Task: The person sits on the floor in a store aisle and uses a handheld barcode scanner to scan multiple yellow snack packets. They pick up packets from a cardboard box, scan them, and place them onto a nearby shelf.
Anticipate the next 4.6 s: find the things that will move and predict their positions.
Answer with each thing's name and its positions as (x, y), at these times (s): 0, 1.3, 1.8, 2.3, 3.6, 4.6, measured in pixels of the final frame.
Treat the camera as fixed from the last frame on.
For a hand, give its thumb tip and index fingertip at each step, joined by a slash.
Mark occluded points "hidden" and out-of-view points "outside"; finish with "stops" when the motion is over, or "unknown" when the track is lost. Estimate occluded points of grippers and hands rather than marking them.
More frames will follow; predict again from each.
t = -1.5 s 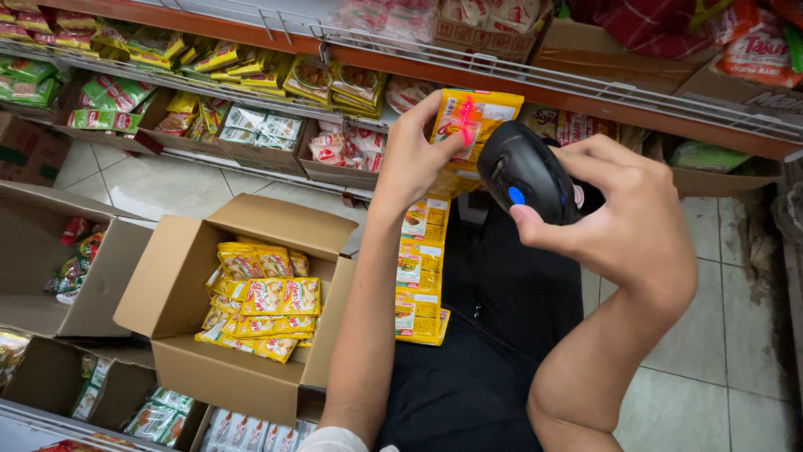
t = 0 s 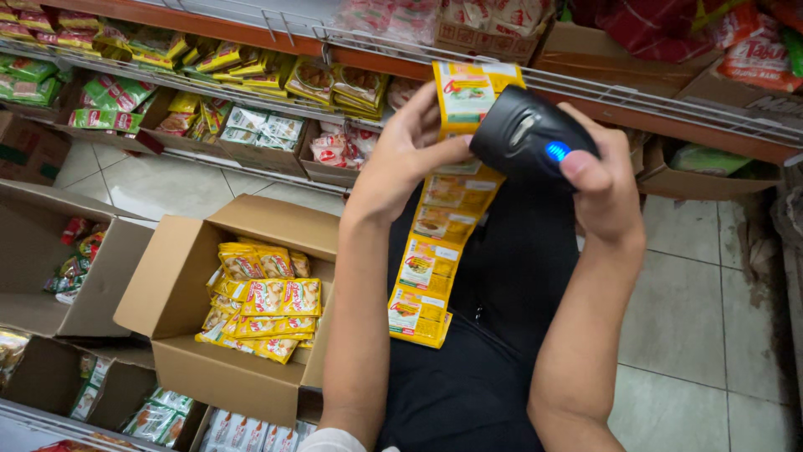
black handheld barcode scanner: (532, 138) (530, 171) (524, 152) (550, 128) (527, 178) (564, 89)
strip of yellow snack packets: (449, 205) (441, 206) (449, 194) (455, 207) (445, 209) (500, 147)
left hand: (471, 144)/(467, 87) (468, 135)/(464, 98) (457, 126)/(447, 68) (480, 146)/(483, 110) (472, 140)/(471, 114) (496, 96)/(502, 47)
right hand: (568, 161)/(531, 139) (529, 208)/(547, 161) (546, 174)/(528, 141) (590, 142)/(535, 121) (524, 218)/(541, 156) (610, 93)/(566, 106)

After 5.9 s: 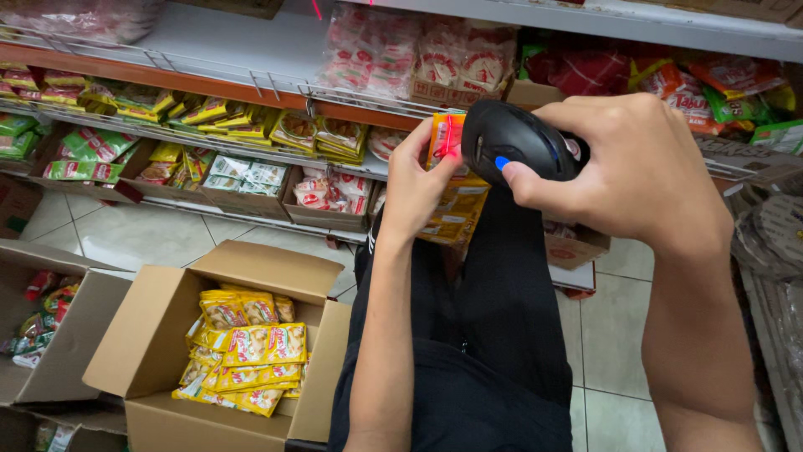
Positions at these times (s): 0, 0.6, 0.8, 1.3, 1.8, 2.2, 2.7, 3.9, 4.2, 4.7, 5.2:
black handheld barcode scanner: (519, 146) (525, 150) (524, 154) (531, 155) (516, 160) (522, 145) (517, 159) (513, 197) (540, 159) (520, 170) (526, 158)
strip of yellow snack packets: (454, 186) (457, 193) (456, 191) (462, 179) (464, 197) (471, 184) (450, 204) (462, 183) (470, 192) (462, 180) (464, 194)
left hand: (464, 151)/(462, 128) (472, 150)/(468, 129) (470, 149)/(467, 126) (472, 141)/(470, 118) (473, 148)/(474, 116) (470, 185)/(473, 156) (462, 173)/(462, 159) (472, 163)/(477, 146) (465, 155)/(470, 137) (472, 158)/(472, 125) (470, 169)/(471, 155)
right hand: (513, 180)/(531, 130) (524, 183)/(537, 131) (523, 186)/(536, 133) (542, 175)/(541, 136) (557, 167)/(510, 152) (566, 153)/(516, 154) (549, 154)/(522, 169) (512, 234)/(525, 181) (559, 169)/(549, 163) (563, 169)/(510, 173) (572, 156)/(520, 153)

